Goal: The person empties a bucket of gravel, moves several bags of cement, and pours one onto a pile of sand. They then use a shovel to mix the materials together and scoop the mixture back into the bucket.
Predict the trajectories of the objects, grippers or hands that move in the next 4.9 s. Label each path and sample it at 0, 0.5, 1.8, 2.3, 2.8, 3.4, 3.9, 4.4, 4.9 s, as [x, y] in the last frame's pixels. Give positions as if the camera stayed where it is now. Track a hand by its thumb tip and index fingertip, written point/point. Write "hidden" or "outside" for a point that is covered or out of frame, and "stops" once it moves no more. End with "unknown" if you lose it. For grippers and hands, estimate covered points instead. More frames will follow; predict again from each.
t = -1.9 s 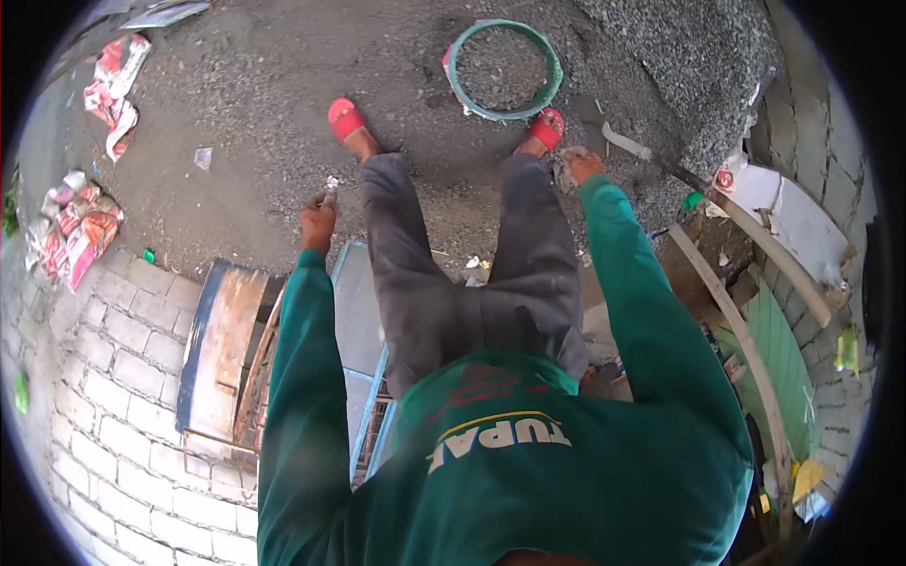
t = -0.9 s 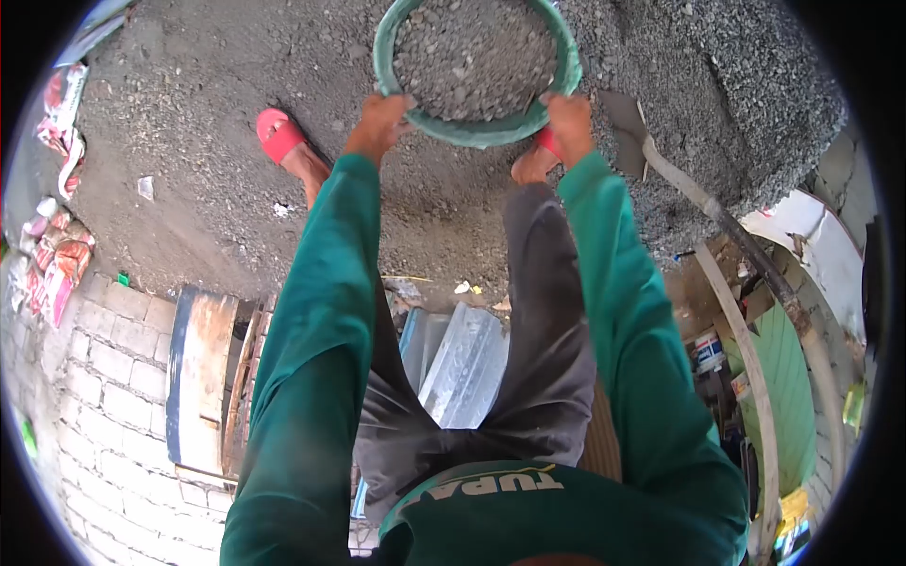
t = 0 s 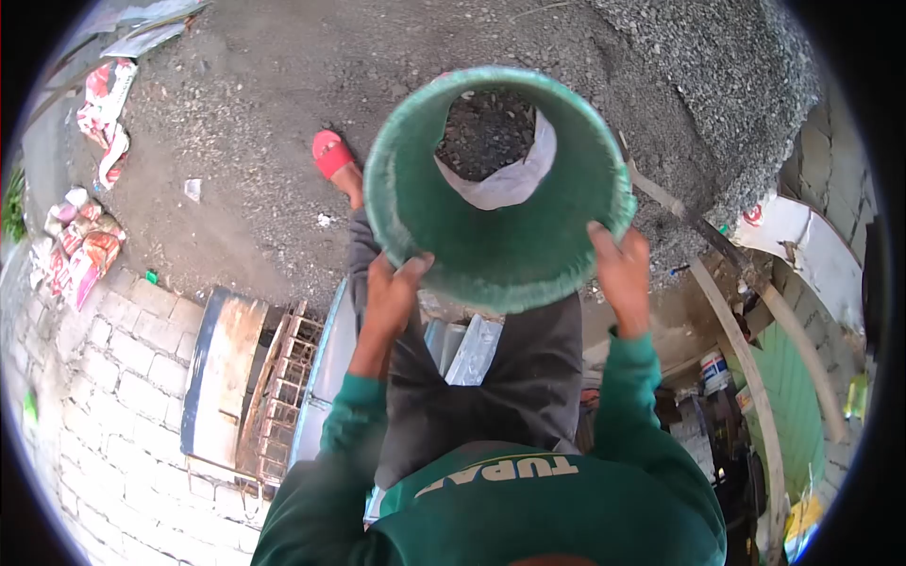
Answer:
green plastic bucket with yellow label: [498, 188] [359, 27] outside outside outside outside hidden hidden hidden
pink and white cement sack of gravel: [503, 177] [503, 177] [380, 190] [211, 565] outside hidden [69, 481] [54, 449] [34, 391]
left hand: [425, 258]/[423, 247] [362, 83]/[371, 82] [374, 171]/[386, 175] [253, 405]/[264, 429] [189, 466]/[195, 480] [196, 488]/[193, 492] [152, 427]/[148, 427] [115, 401]/[112, 403] [87, 367]/[85, 367]
right hand: [592, 229]/[598, 214] [560, 155]/[594, 154] [522, 229]/[519, 225] [479, 444]/[509, 400] [212, 525]/[204, 506] [92, 438]/[86, 409] [79, 366]/[80, 349] [57, 358]/[58, 345] [50, 320]/[51, 309]

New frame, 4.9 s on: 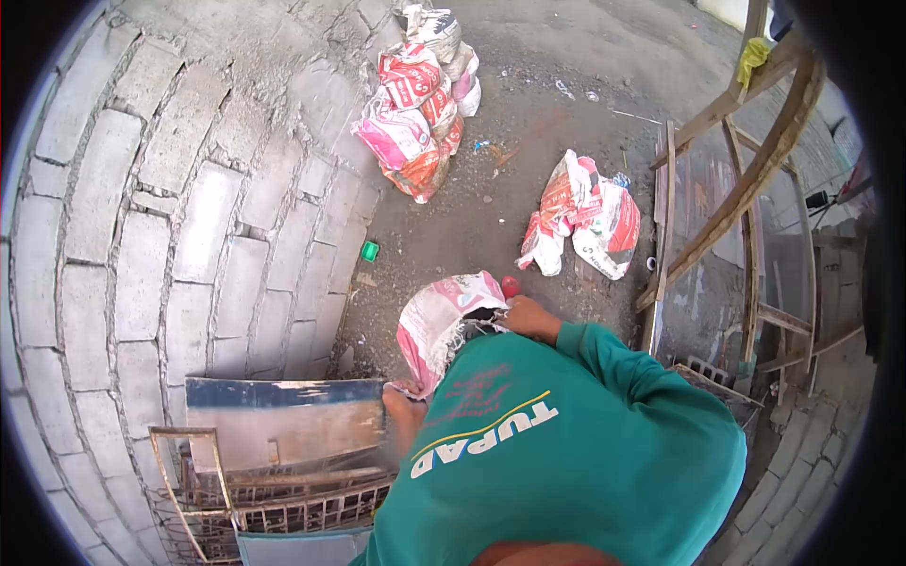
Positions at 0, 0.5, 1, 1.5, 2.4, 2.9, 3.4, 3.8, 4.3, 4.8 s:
pink and white cement sack of gravel: [446, 323] [453, 200] [472, 121] [513, 66] [495, 20] outside [428, 13] [424, 14] [418, 26] [414, 25]
left hand: [393, 381]/[399, 387] [395, 231]/[403, 234] [416, 111]/[422, 113] [475, 51]/[480, 50] [454, 4]/[459, 3] outside outside outside [427, 9]/[412, 10] [468, 8]/[459, 11]
right hand: [495, 318]/[504, 315] [499, 183]/[508, 186] [514, 102]/[521, 110] [550, 52]/[552, 59] outside outside outside outside outside outside

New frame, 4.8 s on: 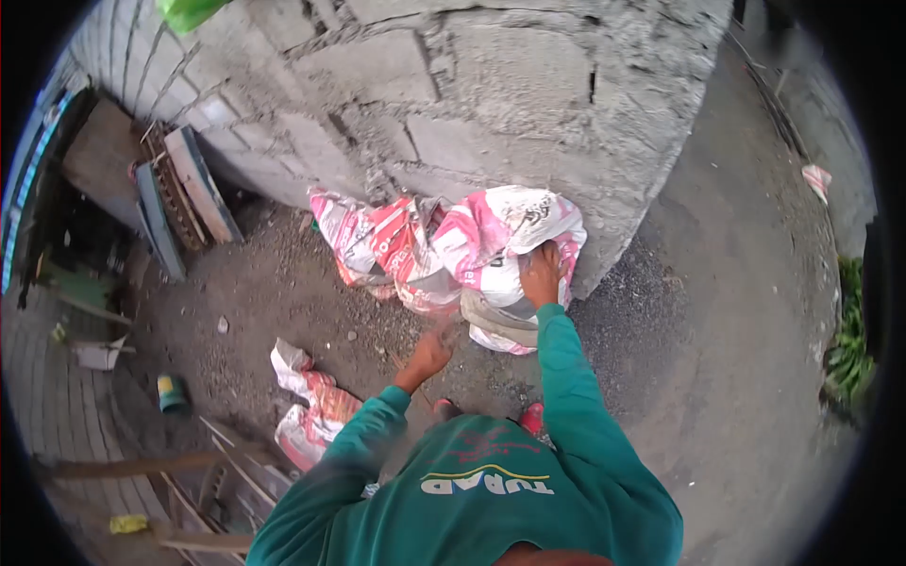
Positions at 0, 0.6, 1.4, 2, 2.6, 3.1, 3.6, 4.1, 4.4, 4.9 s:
empty red and white ECOPlanet sack: hidden [295, 371] [295, 371] [295, 371] [295, 371] [295, 371] [294, 371] [241, 351] [205, 339] [189, 356]
left hand: [452, 340]/[452, 320] [374, 503]/[378, 506] [433, 500]/[440, 502] [376, 453]/[380, 459] [304, 447]/[307, 449] [342, 459]/[353, 460] [348, 405]/[358, 408] [258, 390]/[267, 392] [184, 344]/[192, 346] [170, 352]/[174, 360]
right hand: [523, 259]/[536, 243] [464, 300]/[476, 285] [440, 336]/[444, 336] [466, 360]/[473, 358] [292, 346]/[297, 347] [298, 344]/[303, 343] [275, 350]/[282, 347] [220, 352]/[219, 353] [183, 335]/[181, 338] [152, 333]/[152, 331]

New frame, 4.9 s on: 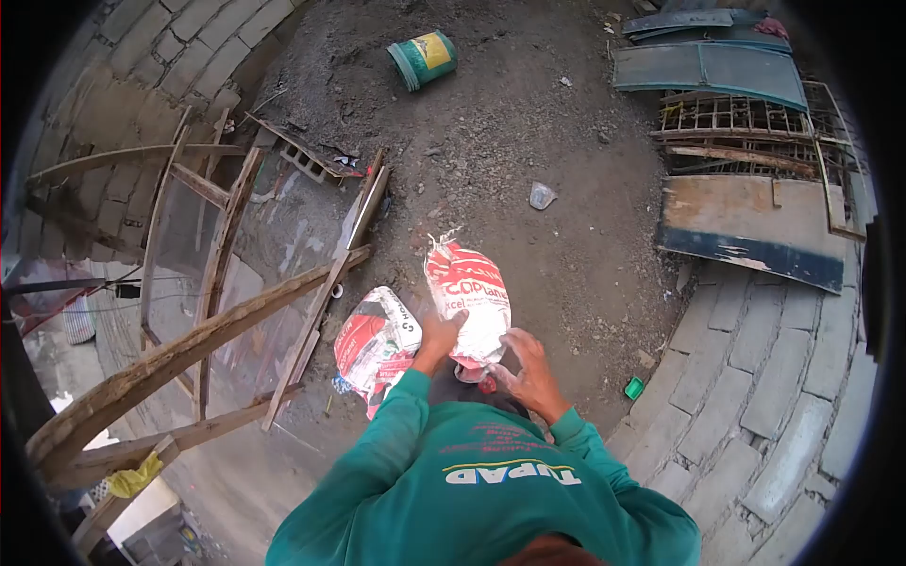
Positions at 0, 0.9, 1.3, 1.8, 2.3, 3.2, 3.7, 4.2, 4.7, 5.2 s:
empty red and white ECOPlanet sack: [469, 300] [387, 186] [364, 160] [356, 148] [353, 178] [376, 134] [429, 97] [337, 123] [378, 43] [427, 8]
left hand: [465, 316]/[452, 304] [363, 143]/[358, 144] [330, 113]/[322, 117] [321, 89]/[315, 95] [316, 123]/[305, 130] [354, 62]/[346, 67] [389, 66]/[382, 69] [310, 35]/[295, 53] outside outside/[410, 4]
right hand: [496, 368]/[507, 339] [644, 255]/[625, 221] [674, 185]/[647, 150] [652, 133]/[624, 114] [642, 113]/[608, 94] [691, 92]/[667, 106] [696, 123]/[673, 147] [655, 161]/[642, 197] outside/[531, 1] outside/[413, 6]

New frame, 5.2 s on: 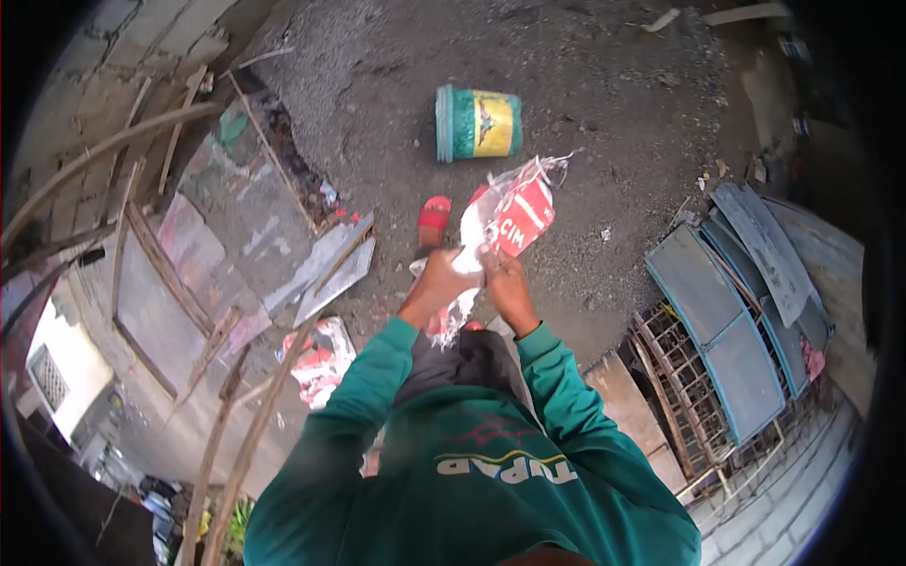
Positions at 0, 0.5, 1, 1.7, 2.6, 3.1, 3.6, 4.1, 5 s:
green plastic bucket with yellow label: [478, 123] [478, 123] [478, 123] [478, 123] [516, 135] [470, 188] [484, 220] [575, 176] [563, 91]
empty red and white ECOPlanet sack: [503, 226] [534, 222] [554, 226] [410, 206] [431, 193] [400, 204] [420, 217] [498, 183] [537, 110]
left hand: [484, 277]/[474, 263] [543, 225]/[534, 216] [492, 216]/[485, 212] [371, 219]/[370, 228] [406, 212]/[402, 214] [408, 200]/[408, 210] [462, 228]/[458, 232] [543, 223]/[543, 218] [536, 205]/[533, 207]
right hand: [485, 252]/[478, 256] [562, 219]/[557, 226] [544, 227]/[546, 238] [449, 185]/[446, 174] [539, 132]/[548, 123] [500, 158]/[506, 166] [485, 194]/[479, 201] [547, 188]/[556, 192] [584, 132]/[588, 114]

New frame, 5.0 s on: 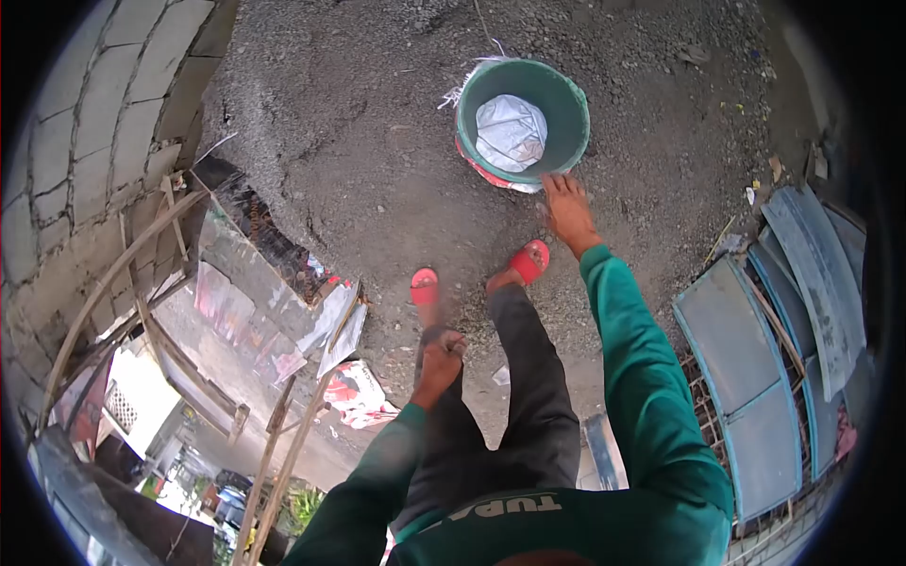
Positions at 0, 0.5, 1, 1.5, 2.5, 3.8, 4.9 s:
shovel with wooden handle: outside outside outside outside [698, 168] [675, 194] [640, 271]
left hand: [460, 341]/[459, 340] [450, 267]/[449, 262] [432, 271]/[434, 268] [571, 265]/[570, 264] [774, 195]/[756, 215] [727, 126]/[727, 129] [674, 196]/[673, 202]
right hand: [543, 205]/[546, 175] [596, 286]/[607, 274] [737, 85]/[745, 68] unknown

